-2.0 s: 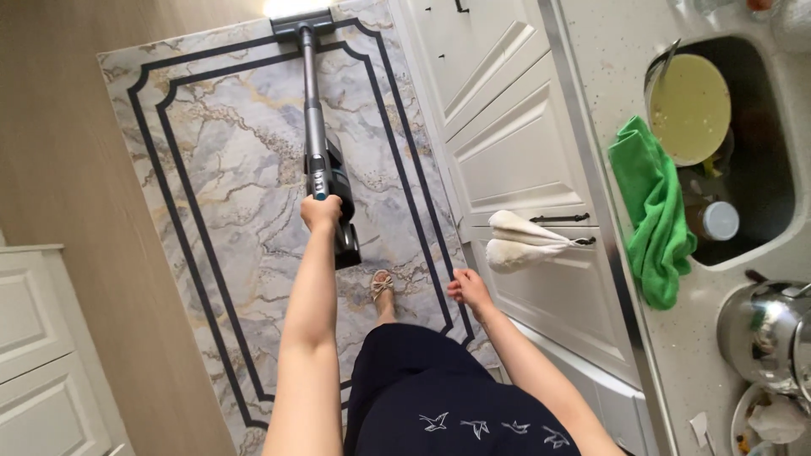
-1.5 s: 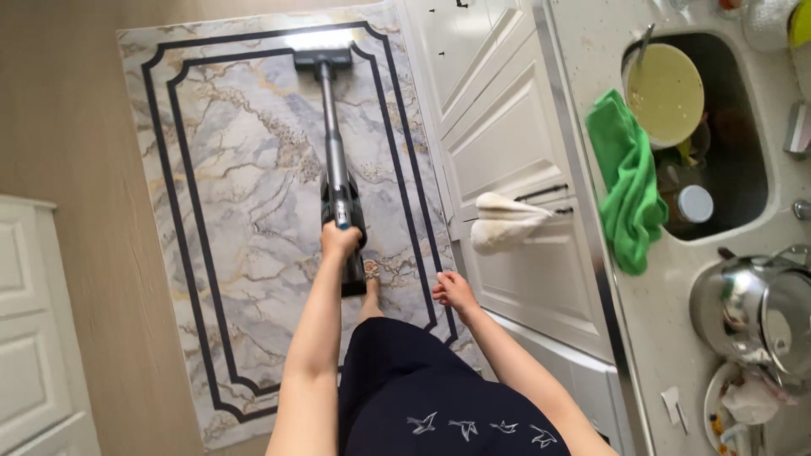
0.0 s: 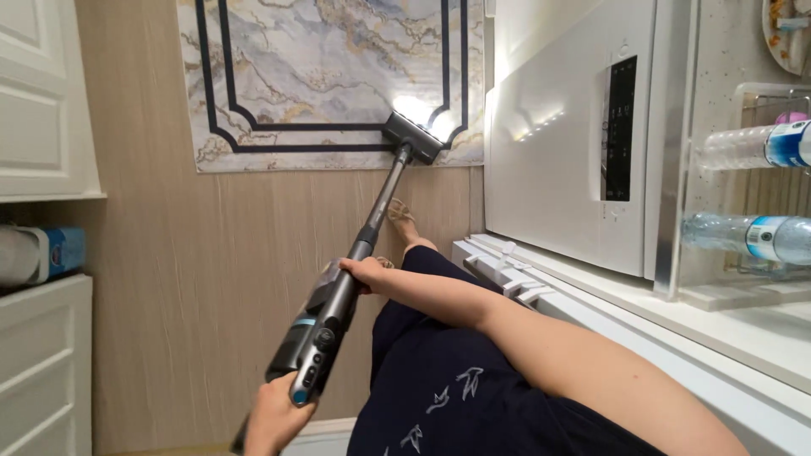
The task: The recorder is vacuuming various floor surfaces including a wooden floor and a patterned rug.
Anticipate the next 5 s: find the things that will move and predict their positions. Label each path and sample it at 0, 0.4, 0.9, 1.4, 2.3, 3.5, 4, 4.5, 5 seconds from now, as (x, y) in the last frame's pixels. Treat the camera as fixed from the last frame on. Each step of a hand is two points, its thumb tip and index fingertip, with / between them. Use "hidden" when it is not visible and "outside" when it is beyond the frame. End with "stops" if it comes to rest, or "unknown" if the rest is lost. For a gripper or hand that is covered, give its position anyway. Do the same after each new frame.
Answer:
gray cordless stick vacuum: (337, 298) (367, 238) (413, 17) outside outside (376, 212) (364, 259) (408, 142) outside
left hand: (310, 396)/(304, 388) (360, 315)/(350, 321) (401, 94)/(395, 98) outside outside (358, 300)/(350, 291) (339, 358)/(330, 350) (400, 207)/(393, 208) (430, 18)/(426, 18)
right hand: (339, 264)/(350, 275) (365, 207)/(383, 212) (423, 69)/(427, 79) outside outside (372, 187)/(384, 195) (362, 231)/(374, 241) (407, 118)/(418, 128) (485, 16)/(492, 26)

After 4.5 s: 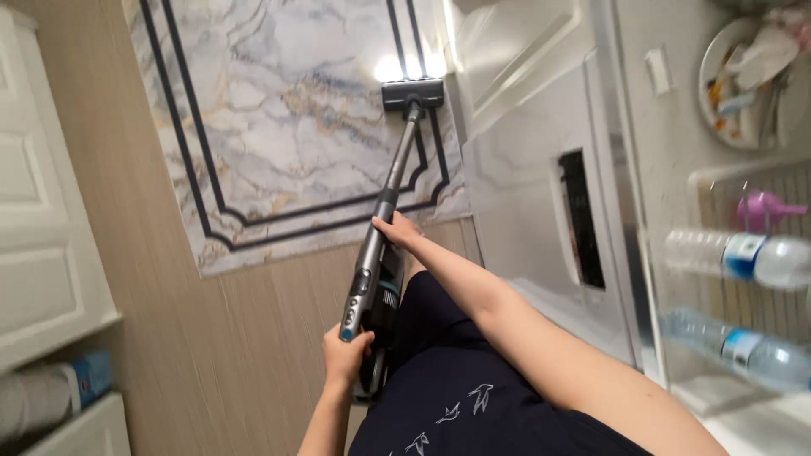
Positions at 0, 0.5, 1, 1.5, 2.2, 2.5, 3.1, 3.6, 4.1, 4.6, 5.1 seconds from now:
gray cordless stick vacuum: (373, 251) (365, 72) outside outside outside outside outside outside outside outside outside
left hand: (369, 334)/(362, 336) (368, 142)/(363, 144) outside outside outside outside outside outside outside outside outside
right hand: (372, 220)/(387, 219) (428, 108)/(439, 111) (400, 2)/(409, 12) outside outside outside outside outside outside outside outside

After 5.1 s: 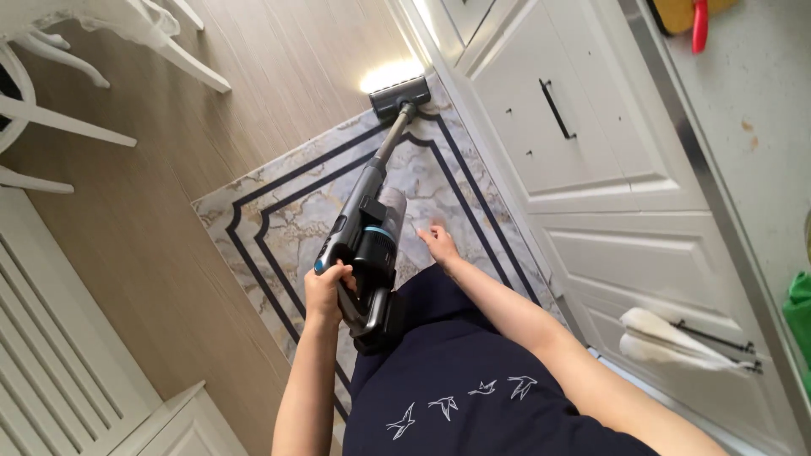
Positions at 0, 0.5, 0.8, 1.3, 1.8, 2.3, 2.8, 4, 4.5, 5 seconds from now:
gray cordless stick vacuum: (361, 213) (387, 119) (390, 58) outside outside outside (410, 142) (366, 160) (329, 96) (374, 174)
left hand: (347, 265)/(342, 266) (379, 181)/(374, 181) (394, 118)/(390, 119) outside outside (355, 23)/(343, 30) (464, 181)/(453, 190) (424, 192)/(416, 201) (379, 118)/(375, 127) (428, 193)/(425, 209)
right hand: (417, 229)/(427, 228) (415, 146)/(419, 152) (442, 96)/(443, 107) (445, 14)/(444, 35) outside/(439, 0) (411, 38)/(413, 52) (387, 147)/(403, 177) (353, 166)/(370, 183) (321, 96)/(338, 105) (356, 179)/(363, 178)

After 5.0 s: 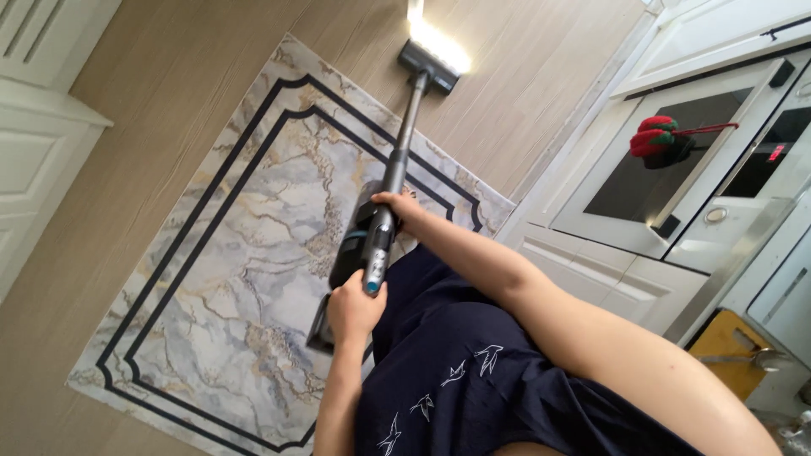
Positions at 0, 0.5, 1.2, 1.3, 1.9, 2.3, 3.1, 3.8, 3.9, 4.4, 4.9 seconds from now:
gray cordless stick vacuum: (383, 213) (348, 255) (308, 117) (299, 103) outside outside outside outside outside outside outside
left hand: (385, 280)/(370, 284) (357, 333)/(343, 333) (300, 179)/(286, 183) (289, 164)/(276, 169) (199, 22)/(194, 19) outside outside (84, 35)/(71, 36) (106, 13)/(97, 12) outside outside
right hand: (373, 195)/(378, 198) (335, 235)/(343, 234) (298, 118)/(316, 122) (290, 105)/(305, 107) outside/(300, 16) (323, 50)/(339, 70) (300, 87)/(303, 94) (192, 39)/(197, 47) (201, 31)/(206, 39) (339, 2)/(338, 9) outside/(322, 10)

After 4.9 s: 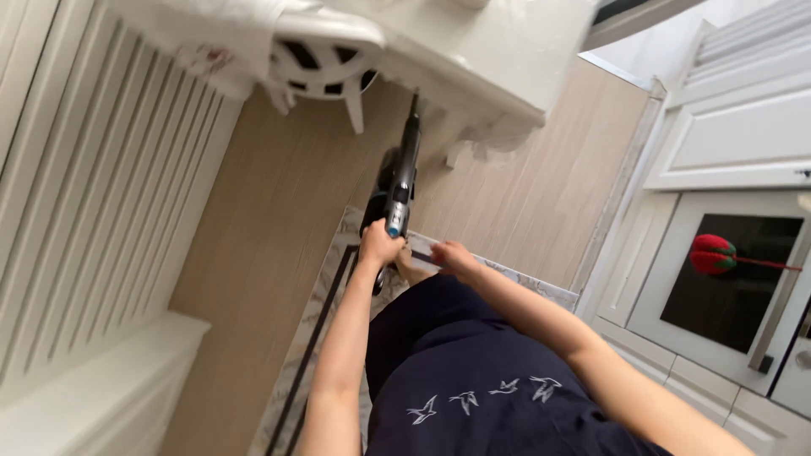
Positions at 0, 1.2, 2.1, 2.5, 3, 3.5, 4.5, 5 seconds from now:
gray cordless stick vacuum: (399, 184) outside (371, 443) (332, 424) outside outside (212, 379) (213, 354)
left hand: (401, 237)/(393, 227) outside outside outside outside outside outside outside
right hand: (433, 246)/(429, 248) (312, 438)/(325, 418) (361, 429)/(357, 389) (319, 416)/(314, 379) (290, 446)/(295, 416) (222, 414)/(235, 397) (221, 345)/(243, 327) (223, 318)/(244, 305)

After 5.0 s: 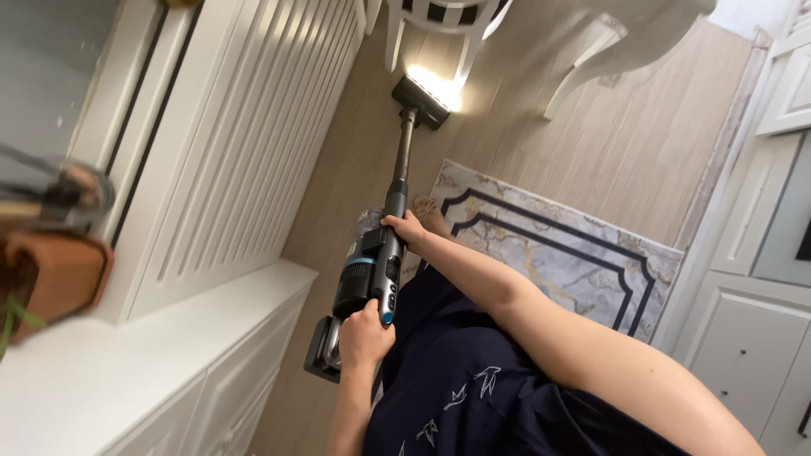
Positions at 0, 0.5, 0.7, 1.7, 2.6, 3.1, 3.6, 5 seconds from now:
gray cordless stick vacuum: (387, 238) (397, 163) (404, 162) (410, 117) (382, 171) (382, 184) (411, 225) (491, 372)
left hand: (386, 317)/(378, 316) (401, 234)/(392, 228) (405, 233)/(397, 227) (405, 178)/(399, 179) (377, 231)/(370, 233) (376, 256)/(367, 252) (434, 291)/(417, 298) (576, 378)/(580, 376)
right hand: (382, 217)/(393, 212) (393, 151)/(402, 151) (399, 150)/(407, 149) (435, 144)/(440, 142) (418, 219)/(413, 211) (397, 181)/(401, 192) (404, 201)/(412, 209) (476, 373)/(460, 349)

